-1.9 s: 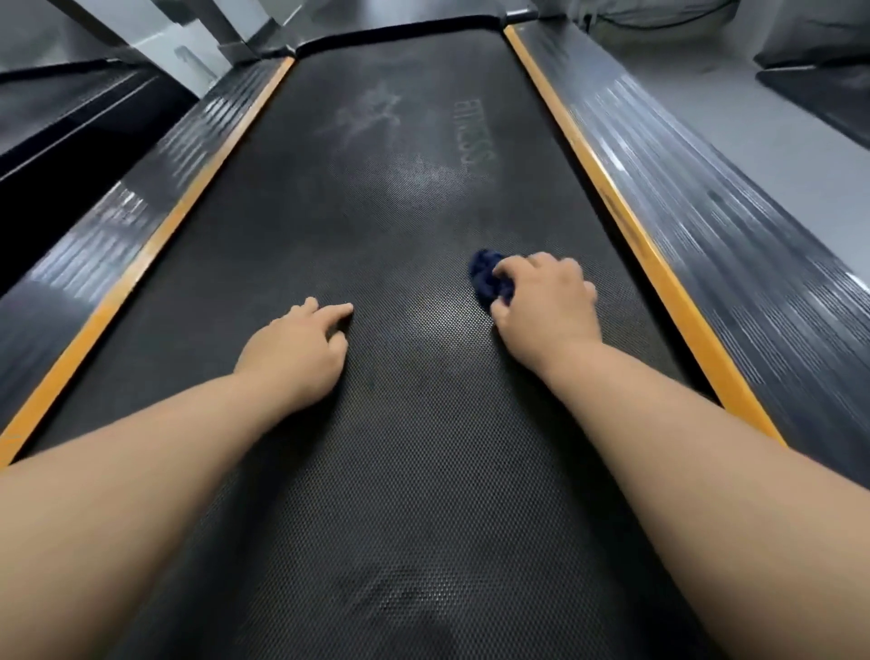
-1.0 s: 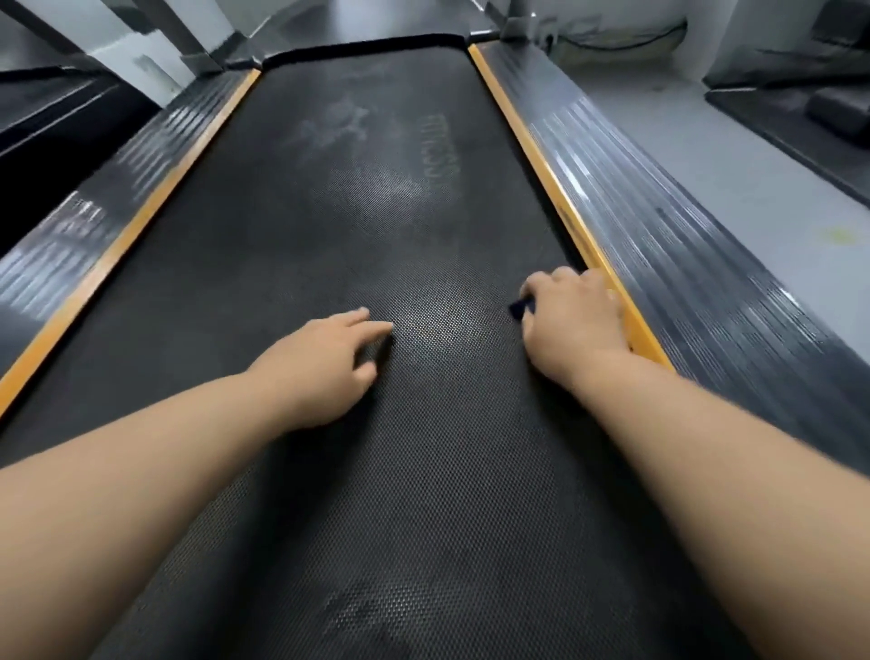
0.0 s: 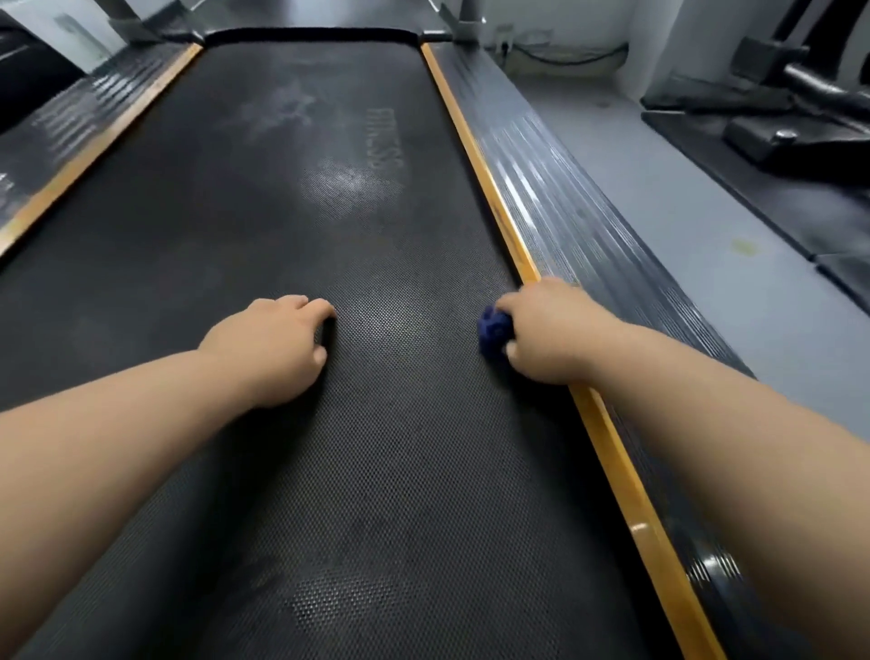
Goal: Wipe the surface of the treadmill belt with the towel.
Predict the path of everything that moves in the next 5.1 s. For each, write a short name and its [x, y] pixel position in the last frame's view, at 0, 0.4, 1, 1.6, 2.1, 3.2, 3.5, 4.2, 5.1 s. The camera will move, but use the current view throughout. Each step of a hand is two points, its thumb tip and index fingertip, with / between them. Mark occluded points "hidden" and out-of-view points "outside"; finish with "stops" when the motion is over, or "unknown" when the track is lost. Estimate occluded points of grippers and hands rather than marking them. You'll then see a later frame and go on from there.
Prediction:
dark blue towel: [496, 331] [471, 270] [274, 354] [281, 287] [229, 282] outside outside outside outside
left hand: [320, 335]/[337, 304] [314, 334]/[344, 299] [177, 334]/[181, 300] [58, 348]/[86, 317] outside outside outside outside outside
right hand: [504, 337]/[499, 326] [483, 270]/[486, 272] [285, 353]/[282, 341] [283, 298]/[279, 286] [227, 284]/[251, 267] outside outside outside outside

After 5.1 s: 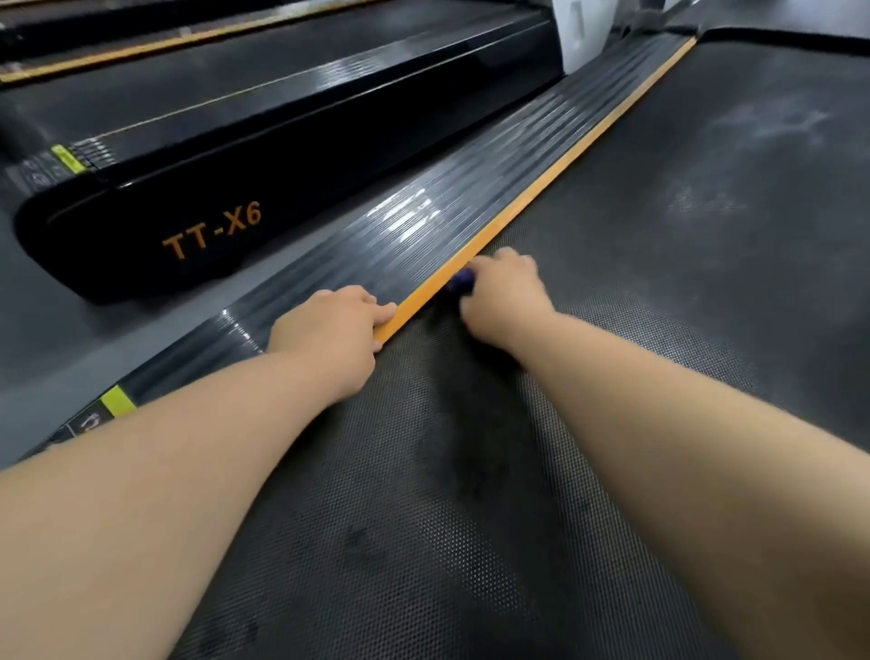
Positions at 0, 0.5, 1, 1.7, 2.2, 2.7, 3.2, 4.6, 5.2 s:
dark blue towel: [464, 280] [507, 271] [495, 288] [477, 300] [566, 293] [608, 299] [625, 315] [700, 422] [701, 440]
left hand: [376, 325]/[397, 288] [372, 322]/[394, 285] [369, 324]/[392, 285] [368, 330]/[389, 283] [421, 344]/[470, 310] [449, 329]/[486, 304] [474, 337]/[463, 333] [748, 460]/[747, 386] [709, 465]/[721, 441]
right hand: [464, 290]/[462, 273] [505, 271]/[513, 254] [499, 270]/[519, 260] [467, 305]/[481, 282] [545, 304]/[573, 282] [593, 306]/[617, 292] [615, 321]/[627, 304] [842, 484]/[867, 429] outside

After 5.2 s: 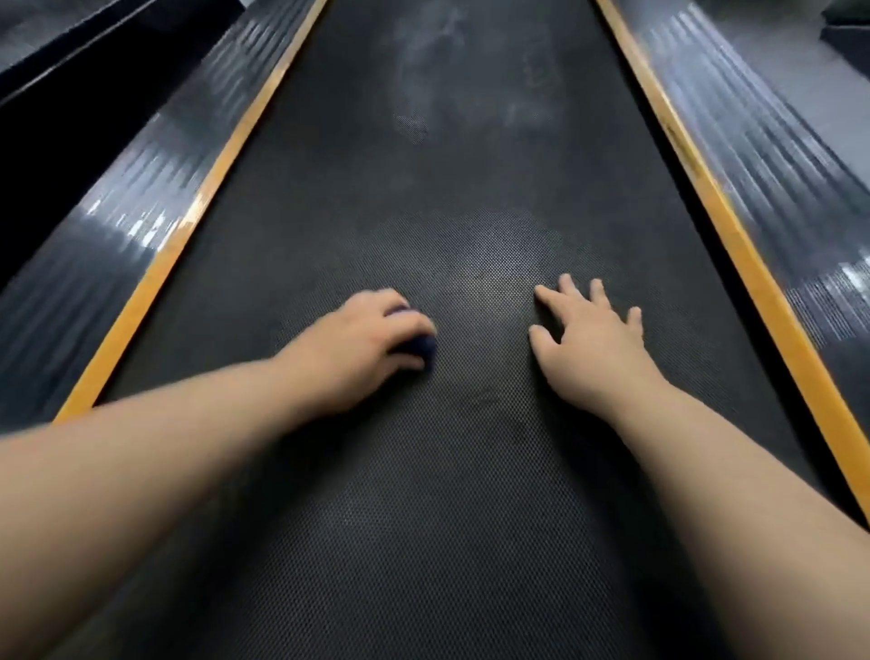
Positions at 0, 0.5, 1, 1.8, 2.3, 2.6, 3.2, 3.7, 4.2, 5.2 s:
dark blue towel: [415, 340] [424, 320] [466, 301] [562, 383] [601, 364] [594, 270] [604, 281] [567, 265] [630, 271] [704, 269]
left hand: [424, 357]/[432, 331] [427, 332]/[446, 302] [476, 317]/[475, 269] [580, 401]/[580, 368] [613, 376]/[619, 344] [600, 277]/[583, 253] [612, 295]/[613, 261] [561, 263]/[581, 246] [623, 282]/[632, 265] [710, 284]/[694, 253]
right hand: [531, 321]/[536, 278] [535, 322]/[536, 280] [550, 327]/[538, 282] [657, 327]/[625, 288] [752, 319]/[731, 261] [744, 320]/[720, 273] [749, 318]/[722, 282] [749, 319]/[724, 285] [771, 319]/[733, 273] [822, 319]/[788, 295]

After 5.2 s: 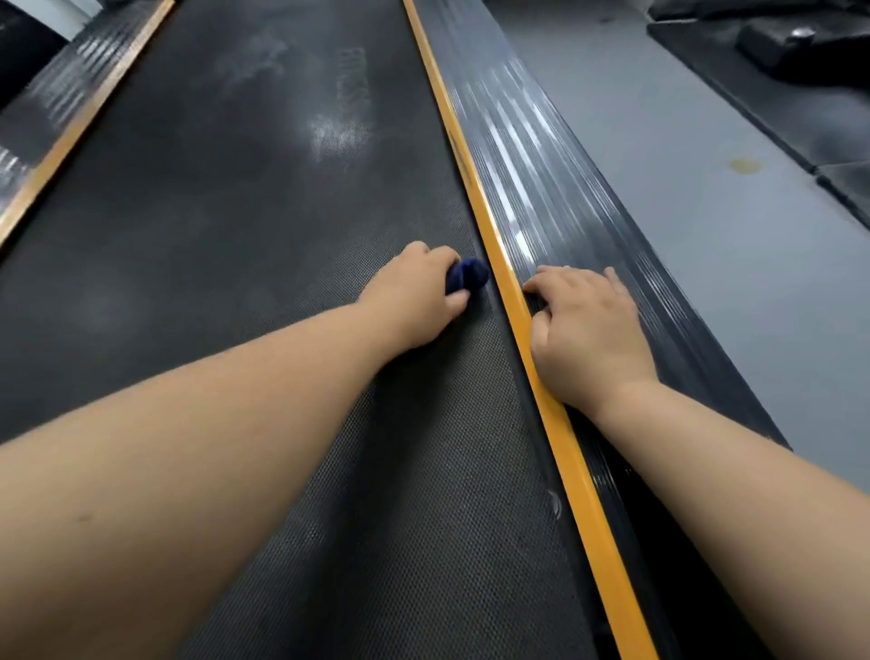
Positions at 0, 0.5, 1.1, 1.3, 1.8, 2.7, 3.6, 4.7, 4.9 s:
dark blue towel: [465, 276] [470, 268] [494, 378] [435, 317] [462, 251] [406, 239] [374, 371] [257, 373] [284, 406]
left hand: [468, 290]/[458, 263] [468, 277]/[466, 251] [490, 385]/[495, 352] [430, 320]/[431, 295] [460, 252]/[463, 230] [400, 241]/[399, 223] [371, 377]/[327, 278] [207, 496]/[159, 414] [206, 495]/[157, 415]
right hand: [545, 311]/[524, 292] [549, 311]/[524, 287] [550, 315]/[529, 294] [546, 314]/[524, 297] [545, 310]/[527, 291] [499, 254]/[488, 243] [427, 263]/[428, 267] [246, 377]/[253, 360] [269, 419]/[274, 393]

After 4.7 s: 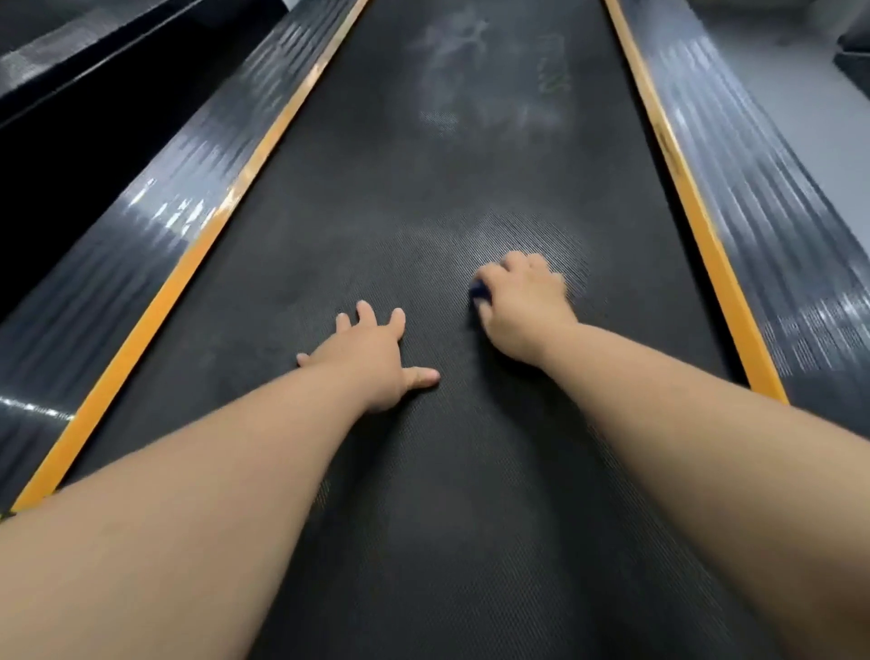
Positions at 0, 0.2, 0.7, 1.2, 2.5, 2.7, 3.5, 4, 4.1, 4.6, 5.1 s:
dark blue towel: [481, 290] [508, 319] [598, 318] [631, 407] [673, 355] [650, 374] [607, 323] [583, 343] [538, 396] [484, 417] [461, 401]
left hand: [438, 372]/[398, 303] [438, 371]/[396, 304] [520, 460]/[512, 353] [542, 477]/[513, 369] [587, 482]/[546, 346] [587, 479]/[545, 343] [487, 456]/[467, 329] [466, 468]/[431, 352] [443, 472]/[416, 350] [427, 459]/[399, 348] [425, 456]/[398, 347]
right hand: [477, 290]/[477, 279] [499, 324]/[496, 308] [599, 334]/[594, 312] [647, 407]/[621, 366] [711, 362]/[675, 338] [678, 380]/[650, 349] [618, 334]/[612, 298] [598, 357]/[589, 318] [548, 404]/[547, 364] [484, 415]/[481, 379] [455, 406]/[456, 373]

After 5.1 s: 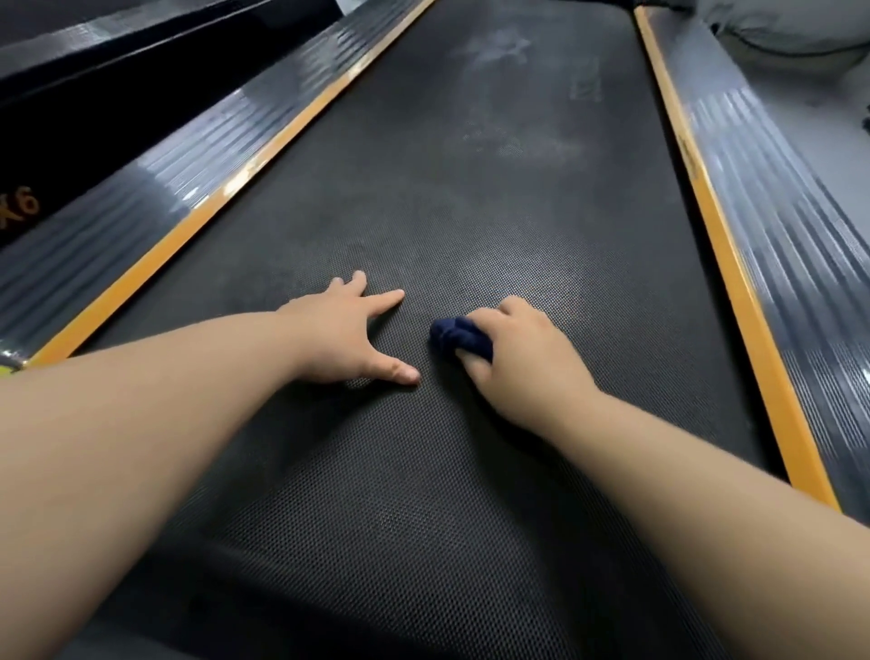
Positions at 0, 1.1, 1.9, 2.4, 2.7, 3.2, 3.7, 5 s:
dark blue towel: [462, 337] [437, 270] [352, 306] [353, 283] [343, 274] [350, 260] [350, 245] [267, 275]
left hand: [420, 381]/[408, 285] [379, 370]/[347, 272] [317, 371]/[323, 275] [317, 373]/[288, 264] [319, 371]/[267, 265] [318, 369]/[266, 268] [316, 367]/[266, 266] [282, 357]/[217, 277]
right hand: [455, 339]/[460, 312] [438, 261]/[433, 249] [350, 305]/[333, 289] [362, 280]/[341, 264] [345, 272]/[331, 263] [343, 265]/[339, 221] [373, 242]/[355, 214] [278, 277]/[259, 264]

